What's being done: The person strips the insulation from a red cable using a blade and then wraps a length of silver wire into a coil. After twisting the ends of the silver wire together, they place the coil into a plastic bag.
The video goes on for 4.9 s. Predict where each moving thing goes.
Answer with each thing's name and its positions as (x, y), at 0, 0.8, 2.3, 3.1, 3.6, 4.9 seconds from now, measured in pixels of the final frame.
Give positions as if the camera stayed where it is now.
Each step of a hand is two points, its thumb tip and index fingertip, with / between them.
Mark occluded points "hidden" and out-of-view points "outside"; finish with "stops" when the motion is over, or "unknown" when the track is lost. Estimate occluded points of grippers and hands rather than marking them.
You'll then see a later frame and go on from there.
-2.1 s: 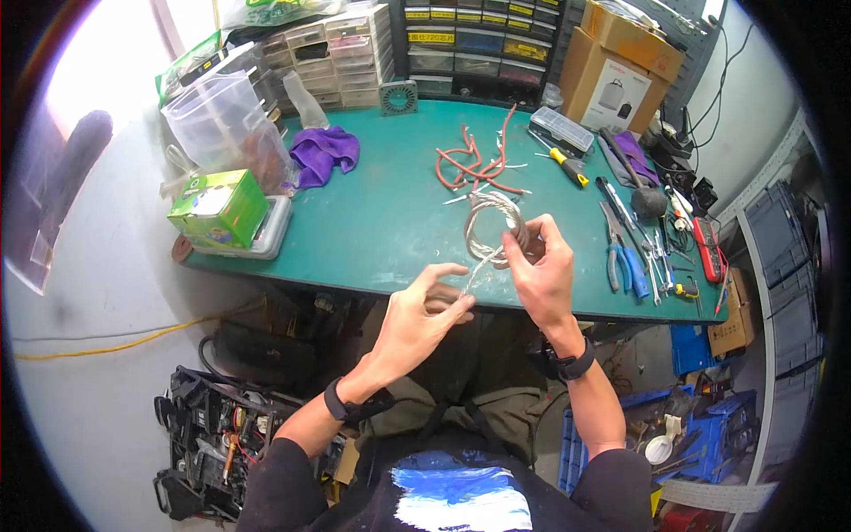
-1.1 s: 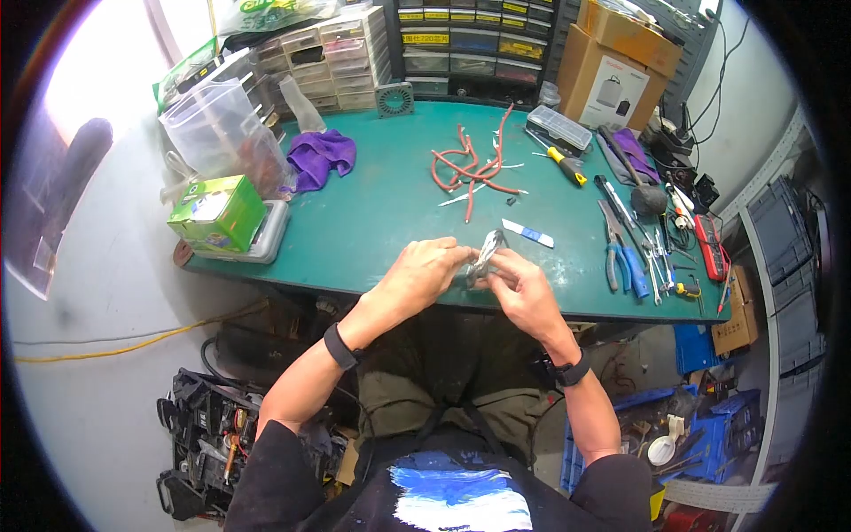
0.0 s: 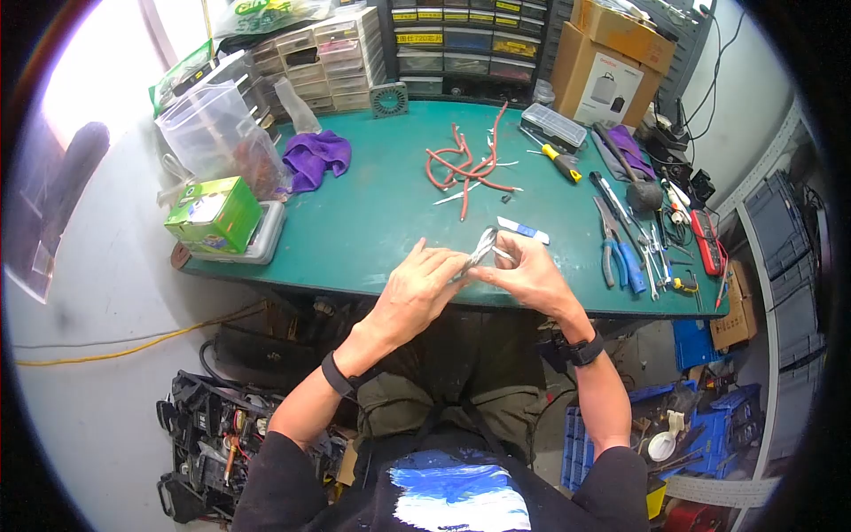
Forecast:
coil of silver wire: (479, 251) (466, 237) (480, 289) (487, 277) (485, 277) (430, 257)
left hand: (459, 285)/(465, 258) (458, 267)/(458, 245) (479, 297)/(474, 267) (482, 251)/(478, 270) (476, 256)/(485, 266) (397, 213)/(392, 258)
right hand: (471, 271)/(489, 268) (504, 250)/(491, 239) (505, 281)/(495, 275) (493, 291)/(502, 254) (489, 275)/(504, 241) (473, 263)/(459, 245)

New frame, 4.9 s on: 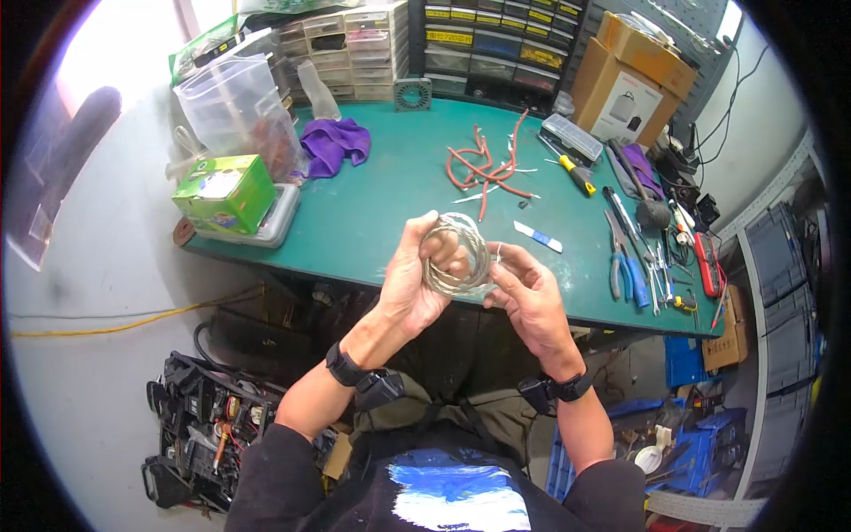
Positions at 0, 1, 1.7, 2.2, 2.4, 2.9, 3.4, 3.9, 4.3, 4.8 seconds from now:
coil of silver wire: (456, 254) (430, 241) (463, 269) (462, 276) (462, 278) (463, 276) (465, 275) (453, 267) (455, 274) (454, 259)
left hand: (428, 207)/(419, 251) (379, 212)/(398, 235) (428, 235)/(446, 262) (434, 242)/(459, 251) (436, 246)/(455, 261) (436, 244)/(452, 265) (434, 240)/(449, 265) (411, 248)/(449, 257) (417, 261)/(447, 267) (421, 230)/(437, 260)
right hand: (499, 264)/(483, 245) (497, 264)/(493, 257) (470, 271)/(453, 271) (470, 283)/(489, 237) (463, 288)/(493, 240) (462, 288)/(471, 278) (498, 276)/(504, 276) (490, 254)/(486, 240) (469, 254)/(464, 239) (451, 234)/(438, 231)

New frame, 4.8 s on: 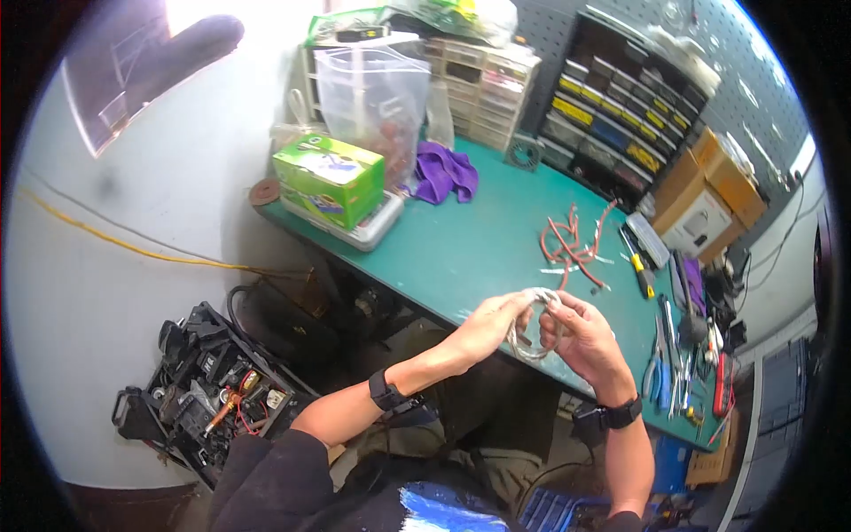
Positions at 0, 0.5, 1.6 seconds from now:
coil of silver wire: (535, 323) (496, 134) (358, 116)
left hand: (524, 291)/(526, 321) (469, 273)/(462, 264) (461, 283)/(455, 268)
right hand: (554, 305)/(539, 298) (499, 121)/(487, 107) (358, 67)/(360, 60)

